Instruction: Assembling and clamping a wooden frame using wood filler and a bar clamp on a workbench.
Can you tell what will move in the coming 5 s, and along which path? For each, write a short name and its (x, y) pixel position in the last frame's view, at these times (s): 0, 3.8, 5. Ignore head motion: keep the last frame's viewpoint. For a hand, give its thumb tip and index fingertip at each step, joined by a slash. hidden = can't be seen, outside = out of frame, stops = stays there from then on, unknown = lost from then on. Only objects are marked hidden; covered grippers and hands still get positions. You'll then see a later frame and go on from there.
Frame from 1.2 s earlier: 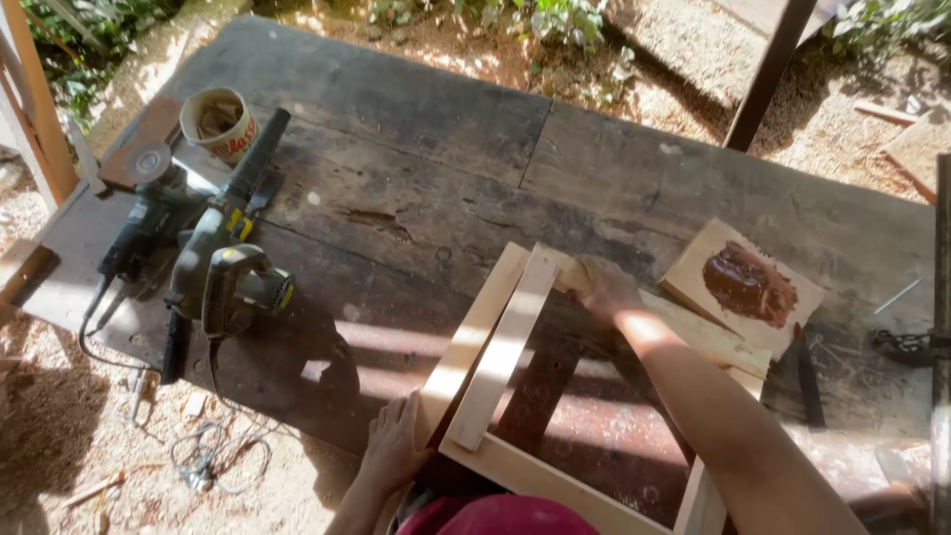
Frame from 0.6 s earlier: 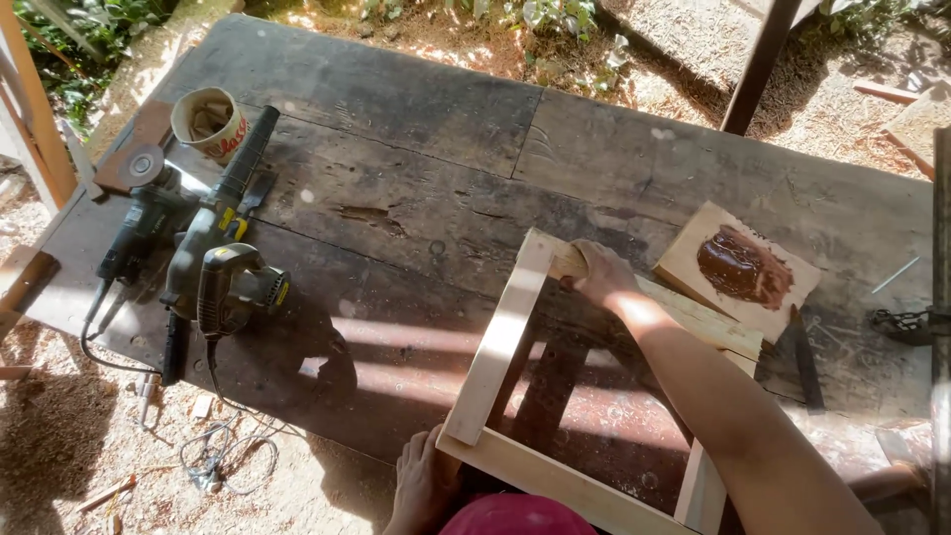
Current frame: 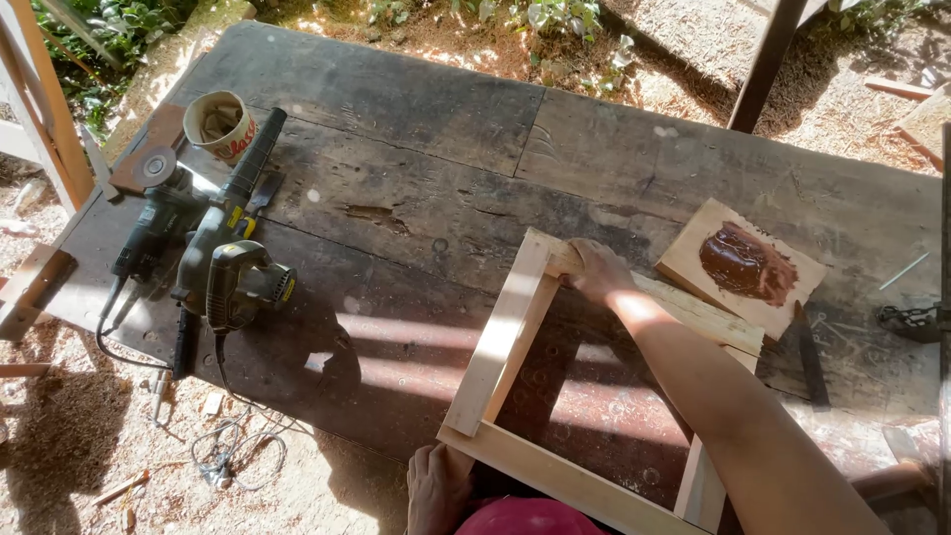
square wooden frame: (597, 383) hidden outside
pale wooden plank: (511, 369) hidden (519, 401)
right hand: (567, 283)/(573, 241) outside outside

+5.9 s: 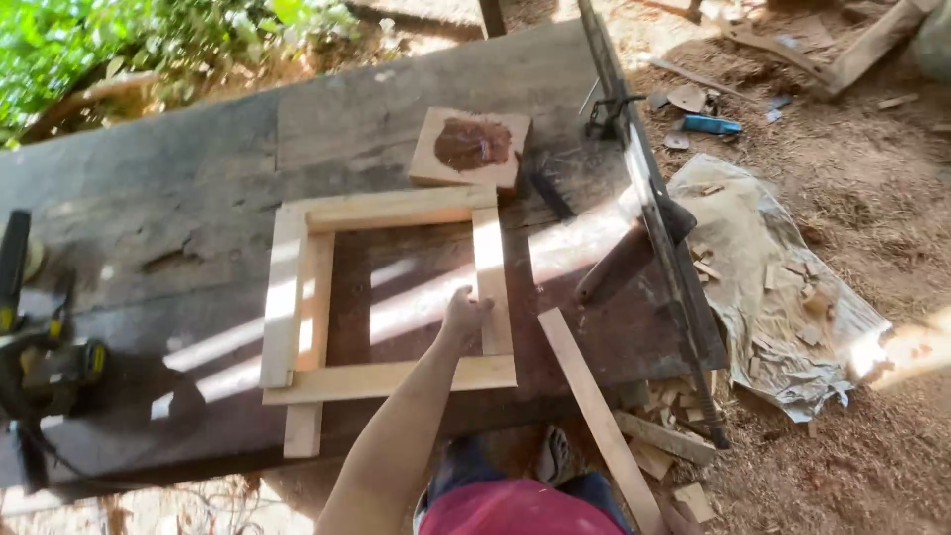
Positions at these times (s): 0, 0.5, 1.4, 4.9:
square wooden frame: (389, 294) (385, 267) (385, 278) (389, 289)
pale wooden plank: (597, 419) (550, 354) (524, 392) hidden
long metal bar clamp: (651, 208) (651, 208) (651, 208) (394, 247)
left hand: (491, 295)/(476, 282) (505, 293)/(497, 284) (511, 295)/(503, 288) (407, 226)/(407, 226)
right hand: (635, 509)/(646, 467) (563, 458)/(581, 420) (511, 390)/(537, 383) (437, 452)/(441, 449)

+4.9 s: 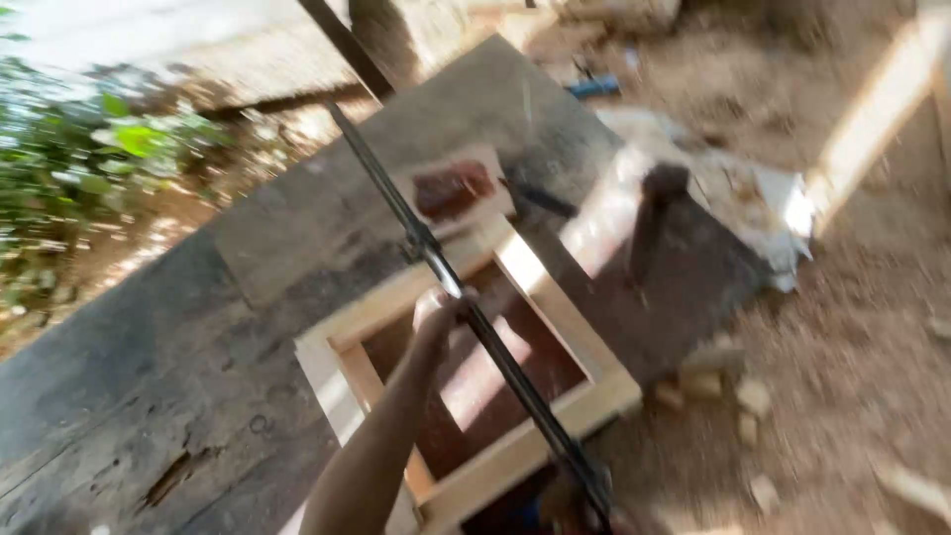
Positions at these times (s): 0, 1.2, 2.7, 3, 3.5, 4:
long metal bar clamp: (475, 320) (487, 303) (483, 293) (481, 291) (480, 289) (466, 289)
left hand: (474, 294)/(469, 294) (421, 250)/(415, 241) (404, 240)/(403, 237) (405, 223)/(404, 221) (441, 222)/(429, 242) (429, 214)/(418, 227)
right hand: (612, 507)/(597, 503) (519, 416)/(538, 366) (511, 390)/(518, 373) (512, 390)/(520, 370) (513, 389)/(521, 370) (519, 394)/(528, 370)

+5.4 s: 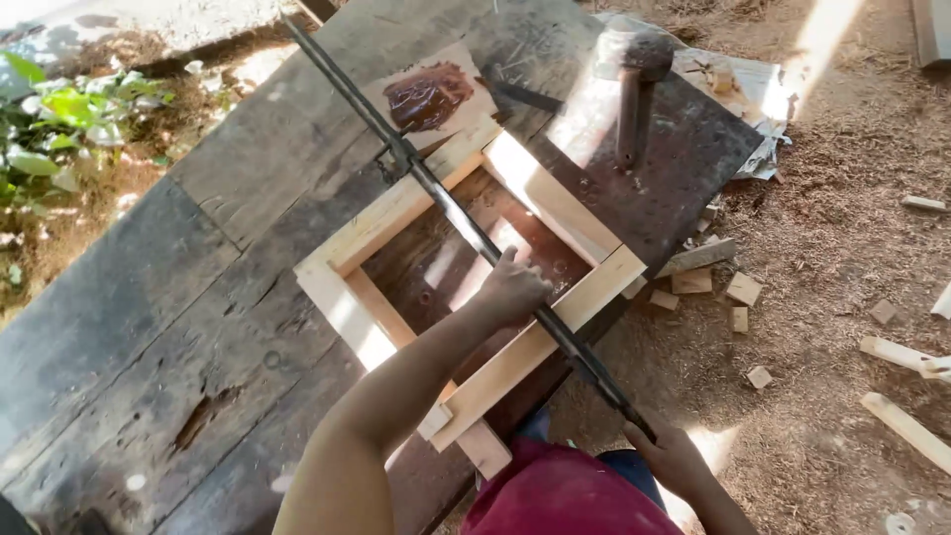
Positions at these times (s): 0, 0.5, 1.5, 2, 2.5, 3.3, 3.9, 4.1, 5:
long metal bar clamp: (483, 245) (492, 262) (482, 238) (504, 251) (496, 248) (487, 240) (461, 230) (472, 229) (485, 229)
left hand: (531, 303)/(538, 294) (576, 348)/(585, 348) (574, 367)/(604, 344) (599, 377)/(611, 362) (580, 379)/(599, 362) (576, 375)/(598, 349) (583, 358)/(592, 349) (589, 352)/(601, 349) (585, 341)/(586, 352)
right hand: (630, 422)/(627, 417) (665, 455)/(645, 437) (586, 485)/(579, 466) (733, 379)/(727, 379) (783, 518)/(717, 488) (782, 469)/(735, 431) (663, 405)/(650, 387) (628, 450)/(587, 448) (759, 369)/(736, 373)

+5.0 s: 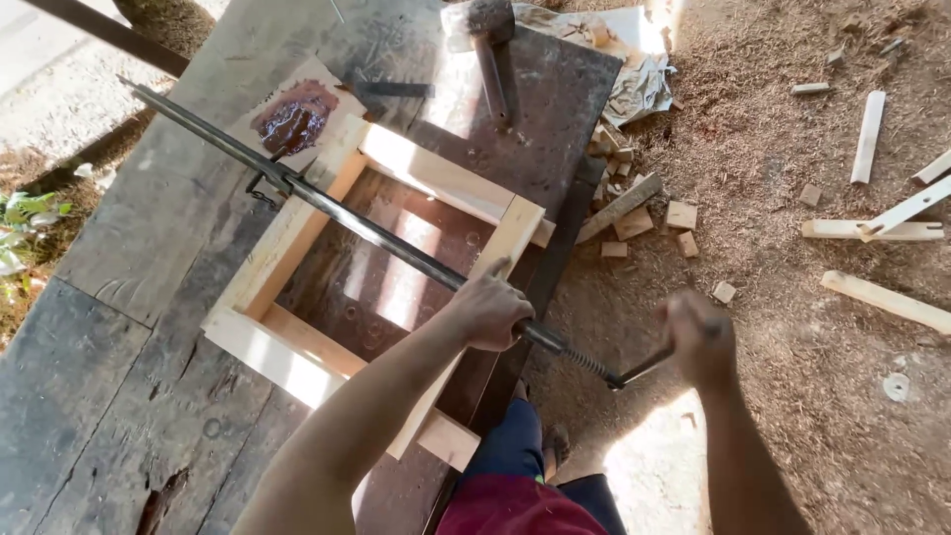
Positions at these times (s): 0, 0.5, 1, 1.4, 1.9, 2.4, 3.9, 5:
square wooden frame: (376, 282) (376, 282) (376, 282) (376, 282) (376, 282) (372, 278) (348, 280) (366, 278)
long metal bar clamp: (386, 241) (388, 245) (390, 241) (389, 252) (375, 261) (361, 245) (361, 245) (372, 251)
left hand: (510, 325)/(513, 335) (516, 326)/(519, 332) (523, 347)/(517, 347) (514, 351)/(513, 344) (527, 381)/(523, 340) (311, 254)/(255, 229) (304, 246)/(259, 217) (487, 341)/(440, 310)
right hand: (677, 308)/(658, 318) (680, 267)/(701, 248) (728, 303)/(692, 303) (532, 519)/(523, 490) (676, 362)/(690, 346) (436, 183)/(450, 138) (413, 200)/(407, 153) (528, 342)/(530, 368)

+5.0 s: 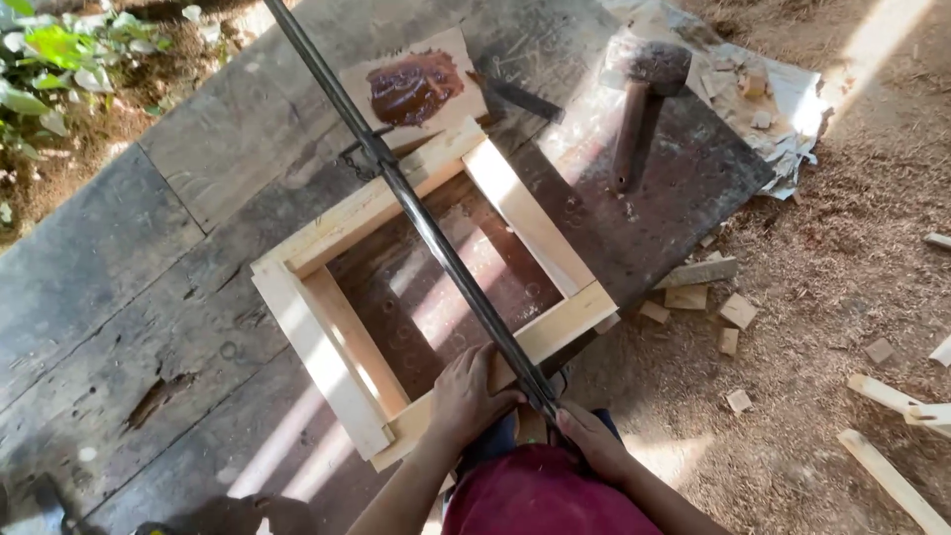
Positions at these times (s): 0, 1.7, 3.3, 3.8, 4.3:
square wooden frame: (431, 290) (441, 321) (441, 321) (439, 323) (426, 316)
long metal bar clamp: (438, 245) (470, 261) (583, 213) (526, 255) (466, 277)
left hand: (526, 401)/(488, 344) (561, 404)/(554, 404) (365, 339)/(355, 314) (340, 289)/(316, 271) (328, 292)/(309, 278)
right hand: (562, 411)/(552, 432) (709, 525)/(689, 526) (862, 442)/(870, 424) (771, 498)/(852, 485) (566, 391)/(589, 363)

